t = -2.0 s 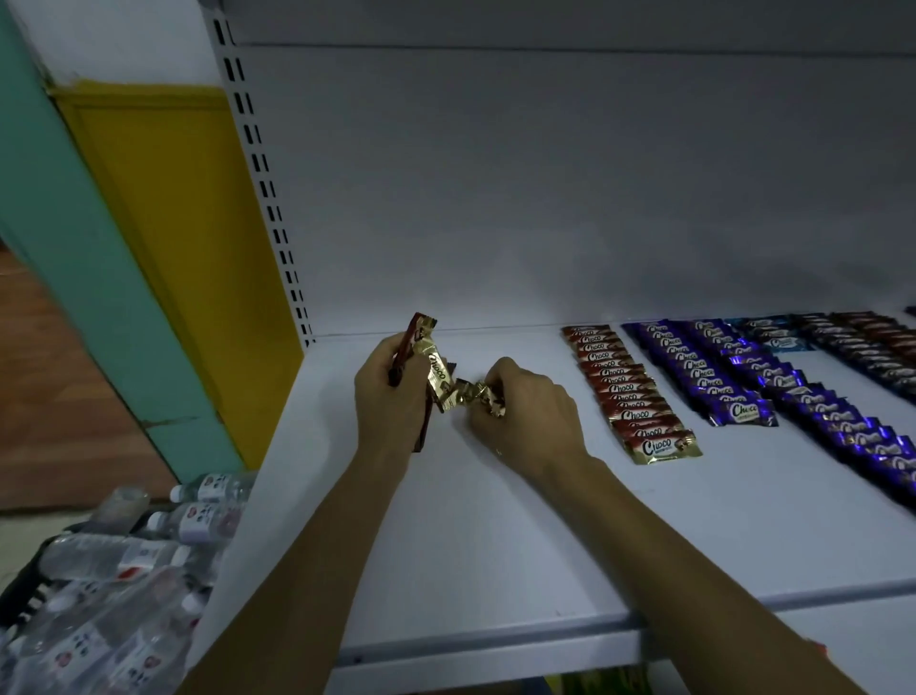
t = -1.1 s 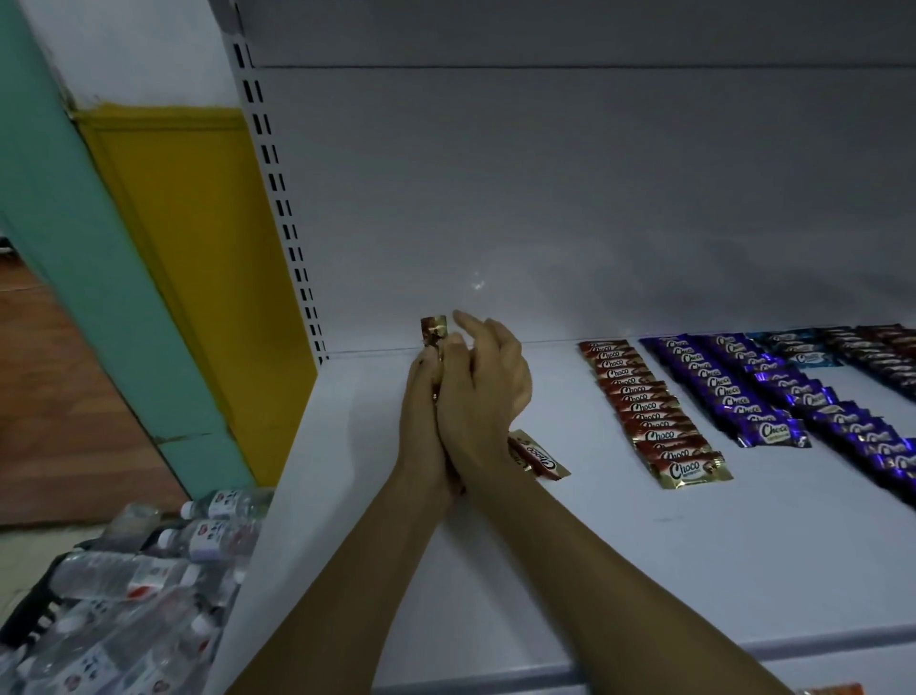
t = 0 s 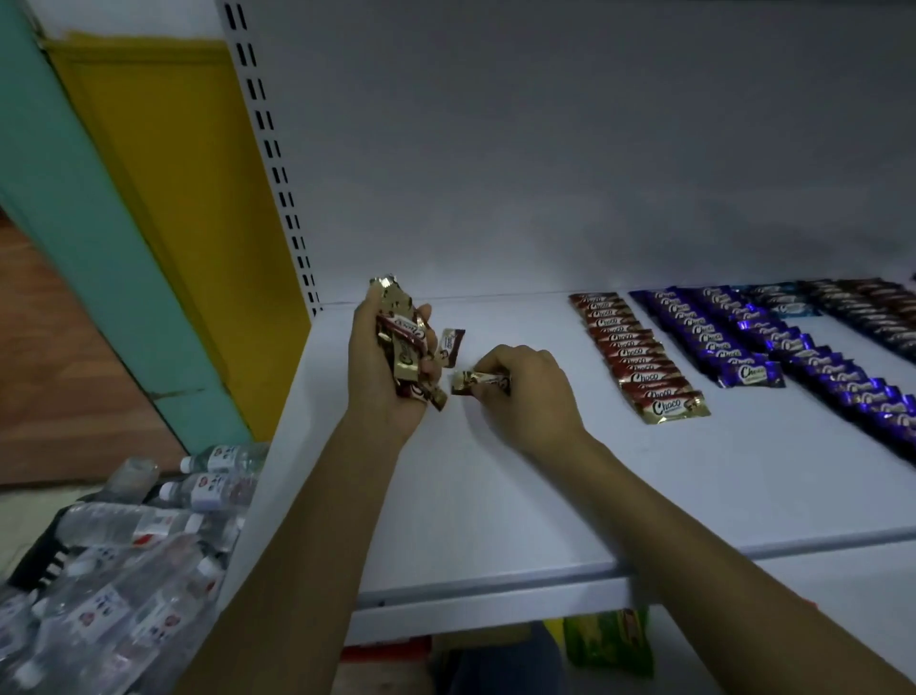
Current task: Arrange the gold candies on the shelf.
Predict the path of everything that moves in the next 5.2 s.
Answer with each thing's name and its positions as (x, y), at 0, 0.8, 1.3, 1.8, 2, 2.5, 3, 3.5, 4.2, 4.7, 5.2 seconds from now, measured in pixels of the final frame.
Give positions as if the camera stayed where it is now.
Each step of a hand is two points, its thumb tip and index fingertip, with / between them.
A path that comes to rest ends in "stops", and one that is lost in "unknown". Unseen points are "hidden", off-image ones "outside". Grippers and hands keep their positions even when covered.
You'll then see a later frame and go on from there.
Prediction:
bunch of gold and red candy bars: (404, 341) (408, 350) (434, 352) (421, 345) (426, 338) (402, 329) (438, 345) (443, 339) (625, 379) (615, 375) (606, 371)
gold and red candy bar: (451, 345) (456, 319) (431, 297) (485, 307) hidden hidden hidden hidden hidden hidden hidden
gold and red candy bar: hidden hidden (478, 391) (478, 391) (478, 391) (479, 392) (458, 298) (490, 331) (686, 470) (779, 419) (716, 462)
left hand: (386, 290)/(426, 303) (385, 295)/(432, 310) (412, 290)/(454, 316) (429, 312)/(436, 315) (425, 295)/(448, 300) (415, 305)/(428, 307) (457, 310)/(465, 308) (467, 320)/(468, 325) (633, 380)/(635, 359) (622, 373)/(627, 360) (621, 373)/(615, 352)
right hand: (474, 379)/(474, 373) (487, 333)/(483, 330) (457, 334)/(466, 331) (501, 262)/(493, 274) (416, 253)/(428, 288) (471, 387)/(501, 398) (461, 313)/(471, 322) (515, 351)/(502, 336) (689, 461)/(679, 444) (746, 423)/(751, 422) (703, 452)/(690, 438)

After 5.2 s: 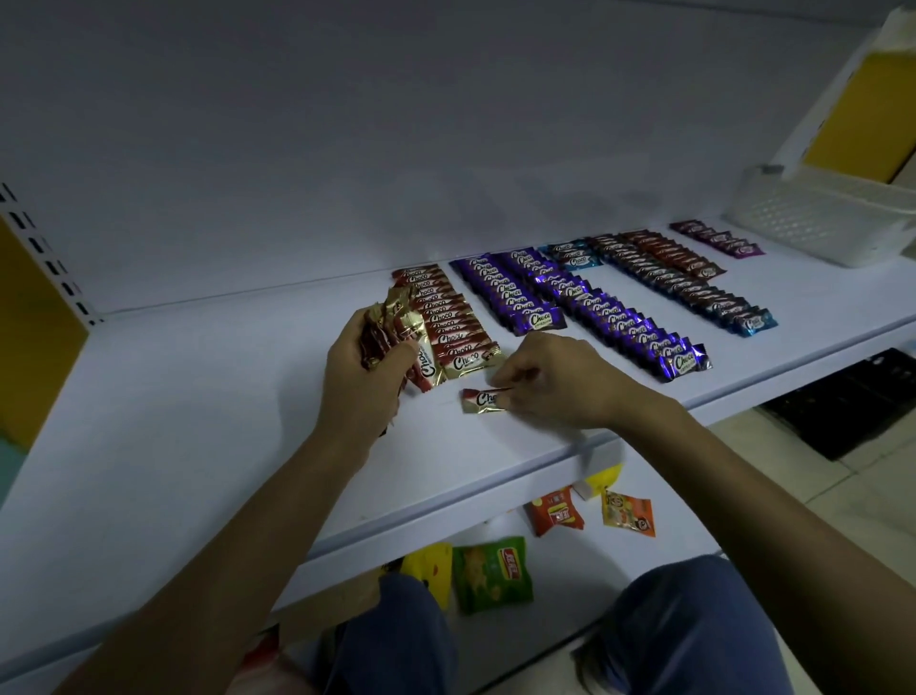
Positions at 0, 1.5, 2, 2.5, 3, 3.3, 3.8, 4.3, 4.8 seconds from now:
gold and red candy bar: (487, 400) (473, 357) (473, 357) (473, 357) (473, 357) (473, 357) (473, 357) (473, 357) hidden
gold and red candy bar: hidden (501, 391) (484, 374) (495, 360) (476, 396) (481, 398) (475, 388) (492, 381) (472, 378)
right hand: (493, 394)/(485, 385) (517, 382)/(507, 368) (495, 366)/(494, 356) (514, 350)/(510, 348) (484, 387)/(463, 371) (499, 398)/(497, 390) (487, 389)/(488, 383) (506, 371)/(498, 367) (421, 346)/(425, 344)

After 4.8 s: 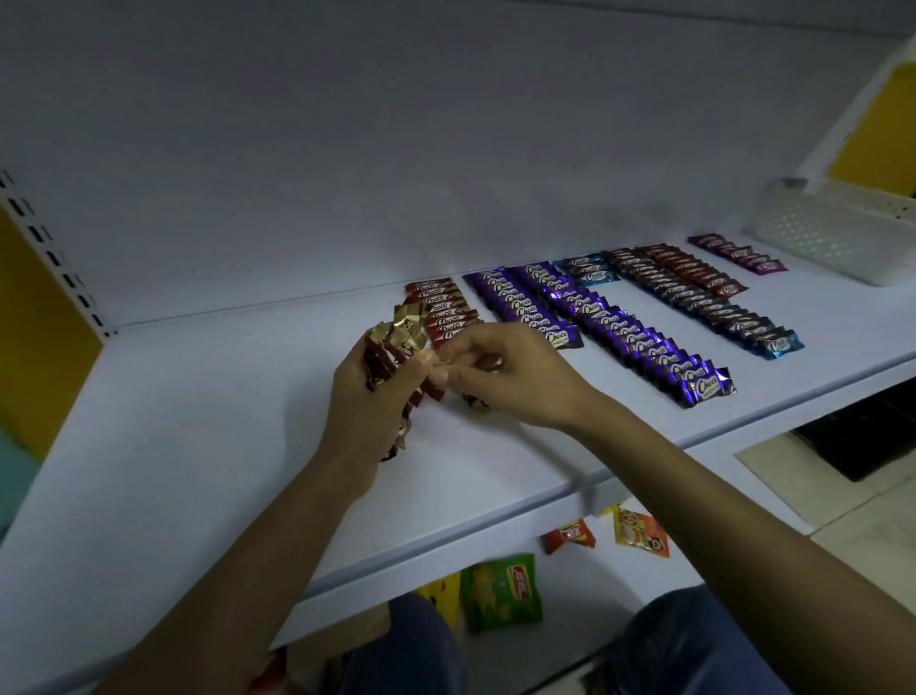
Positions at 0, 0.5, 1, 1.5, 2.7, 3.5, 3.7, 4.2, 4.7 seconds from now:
gold and red candy bar: (432, 370) (451, 353) (531, 387) (504, 408) (507, 403) (507, 403) (507, 403) hidden hidden
gold and red candy bar: hidden hidden hidden hidden (570, 325) (519, 414) (517, 416) (511, 417) (508, 415)
right hand: (435, 368)/(439, 366) (469, 363)/(465, 366) (543, 392)/(527, 379) (507, 386)/(494, 374) (557, 337)/(556, 344) (529, 404)/(525, 395) (523, 402)/(520, 387) (511, 402)/(505, 378) (406, 335)/(420, 328)

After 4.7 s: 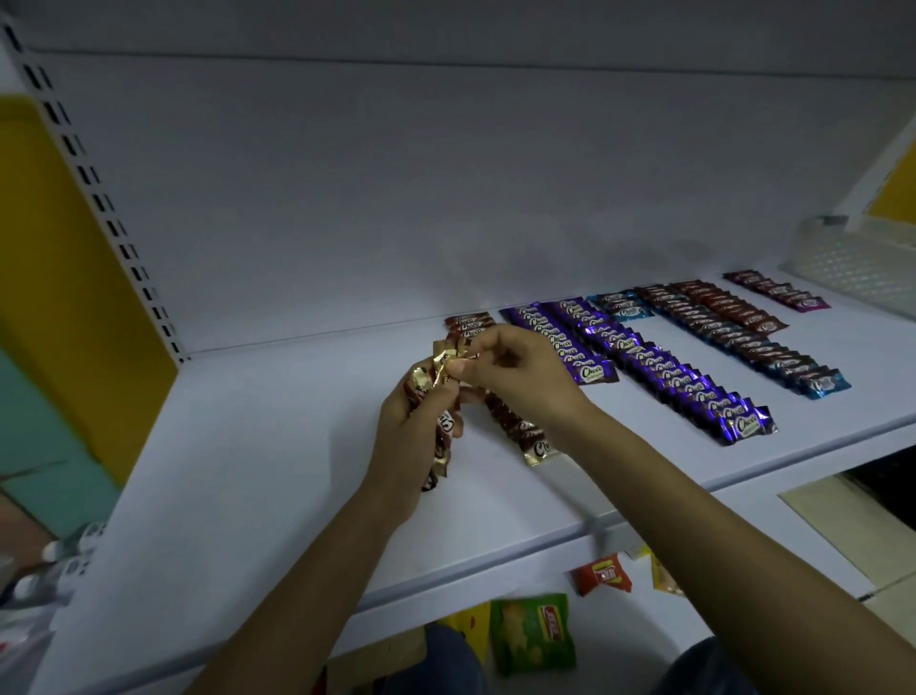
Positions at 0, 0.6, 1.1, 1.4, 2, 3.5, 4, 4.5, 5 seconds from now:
bunch of gold and red candy bars: (434, 398) (440, 394) (446, 398) (449, 395) (446, 413) (456, 394) (458, 393) (465, 403) (455, 411)
gold and red candy bar: (448, 361) (483, 349) (560, 443) (562, 455) (559, 447) (559, 447) (559, 447) hidden hidden
gold and red candy bar: hidden hidden hidden hidden (474, 375) (570, 467) stops
gold and red candy bar: hidden hidden hidden hidden hidden (486, 367) (487, 368) (500, 380) (544, 405)
left hand: (452, 379)/(469, 362) (453, 386)/(478, 392) (462, 385)/(481, 391) (467, 390)/(476, 393) (473, 395)/(478, 402) (473, 388)/(486, 393) (476, 389)/(490, 393) (487, 400)/(496, 415) (484, 403)/(495, 402)
right hand: (452, 367)/(464, 361) (504, 329)/(503, 337) (575, 422)/(571, 419) (577, 444)/(578, 442) (491, 350)/(484, 352) (584, 454)/(584, 450) (589, 448)/(586, 433) (561, 399)/(560, 370) (577, 391)/(560, 394)

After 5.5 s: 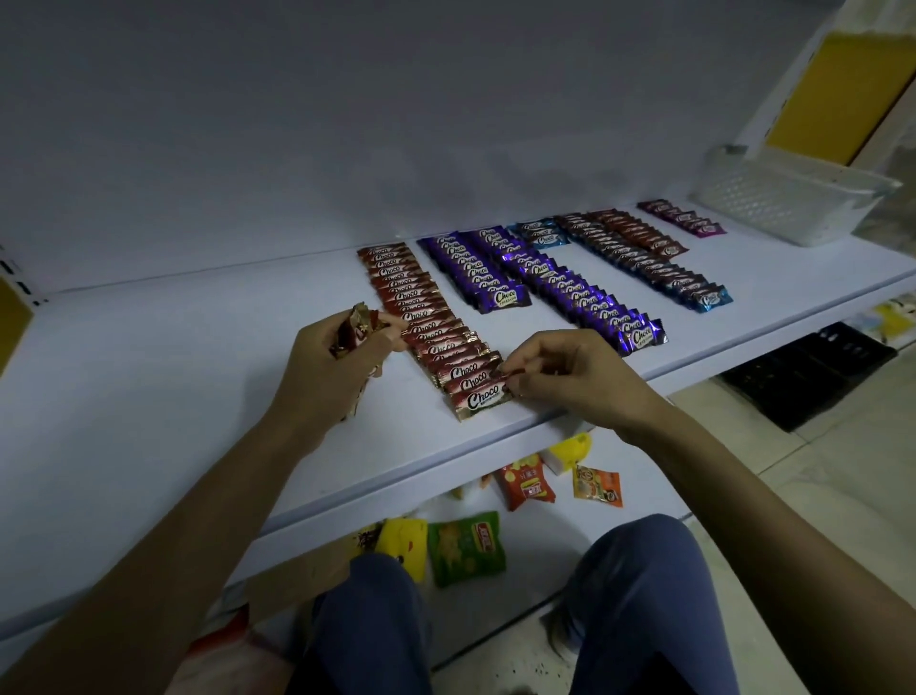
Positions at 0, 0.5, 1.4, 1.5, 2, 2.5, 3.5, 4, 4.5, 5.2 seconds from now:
bunch of gold and red candy bars: (356, 337) (358, 333) (354, 336) (350, 335) (315, 323) (238, 310) (192, 309) (201, 313) (217, 309) (217, 312)
gold and red candy bar: hidden hidden (360, 306) (365, 301) (371, 290) (304, 335) (305, 250) stops
gold and red candy bar: hidden hidden hidden hidden hidden hidden hidden (200, 299) (236, 280) (212, 275)
left hand: (386, 325)/(401, 318) (385, 322)/(399, 319) (378, 317)/(385, 308) (376, 319)/(382, 312) (344, 300)/(355, 298) (258, 272)/(264, 267) (204, 254)/(213, 265) (199, 269)/(223, 265) (228, 273)/(234, 278) (231, 279)/(233, 261)
right hand: (514, 382)/(501, 372) (504, 377)/(497, 364) (377, 308)/(373, 315) (385, 293)/(379, 302) (400, 293)/(396, 283) (308, 335)/(316, 334) (216, 319)/(250, 323) (211, 320)/(243, 317) (263, 290)/(274, 292) (263, 278)/(265, 306)

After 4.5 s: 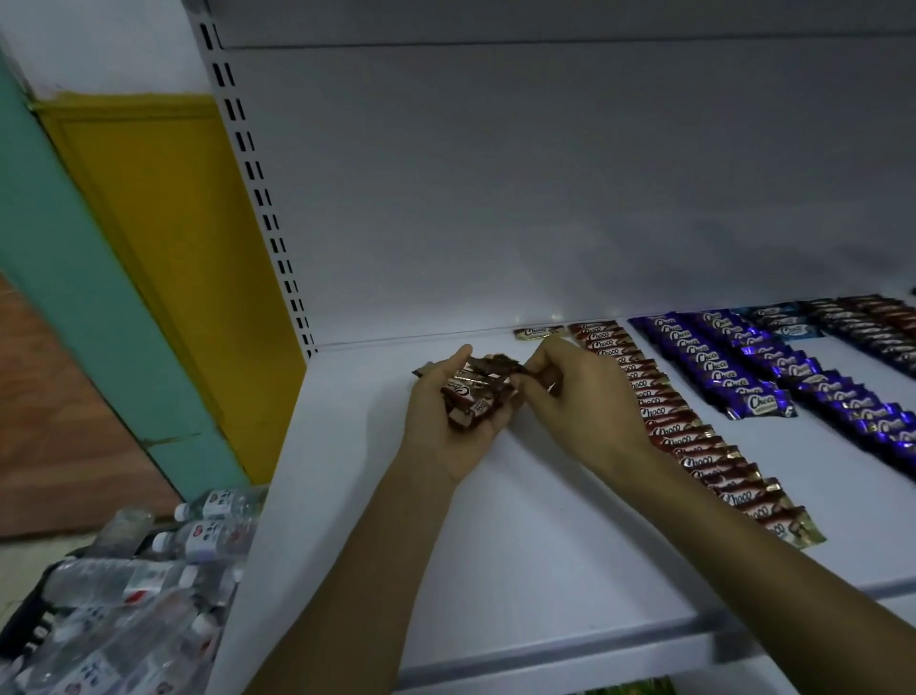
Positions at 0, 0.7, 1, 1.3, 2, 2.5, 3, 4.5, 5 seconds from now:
bunch of gold and red candy bars: (469, 387) (460, 385) (461, 388) (466, 387) (453, 388) (462, 388) (465, 384) (467, 381) (493, 398)
gold and red candy bar: (510, 370) (499, 366) (532, 331) (499, 373) (532, 419) (528, 386) (535, 333) (543, 335) hidden
left hand: (483, 353)/(490, 359) (480, 357)/(479, 338) (484, 347)/(482, 355) (495, 357)/(495, 348) (477, 352)/(479, 332) (488, 368)/(491, 333) (489, 368)/(493, 333) (491, 368)/(492, 330) (522, 395)/(539, 362)
right hand: (515, 373)/(525, 377) (523, 365)/(521, 393) (551, 329)/(542, 337) (514, 394)/(499, 385) (554, 415)/(531, 415) (541, 376)/(533, 381) (555, 323)/(538, 324) (495, 388)/(492, 399) (495, 335)/(495, 333)

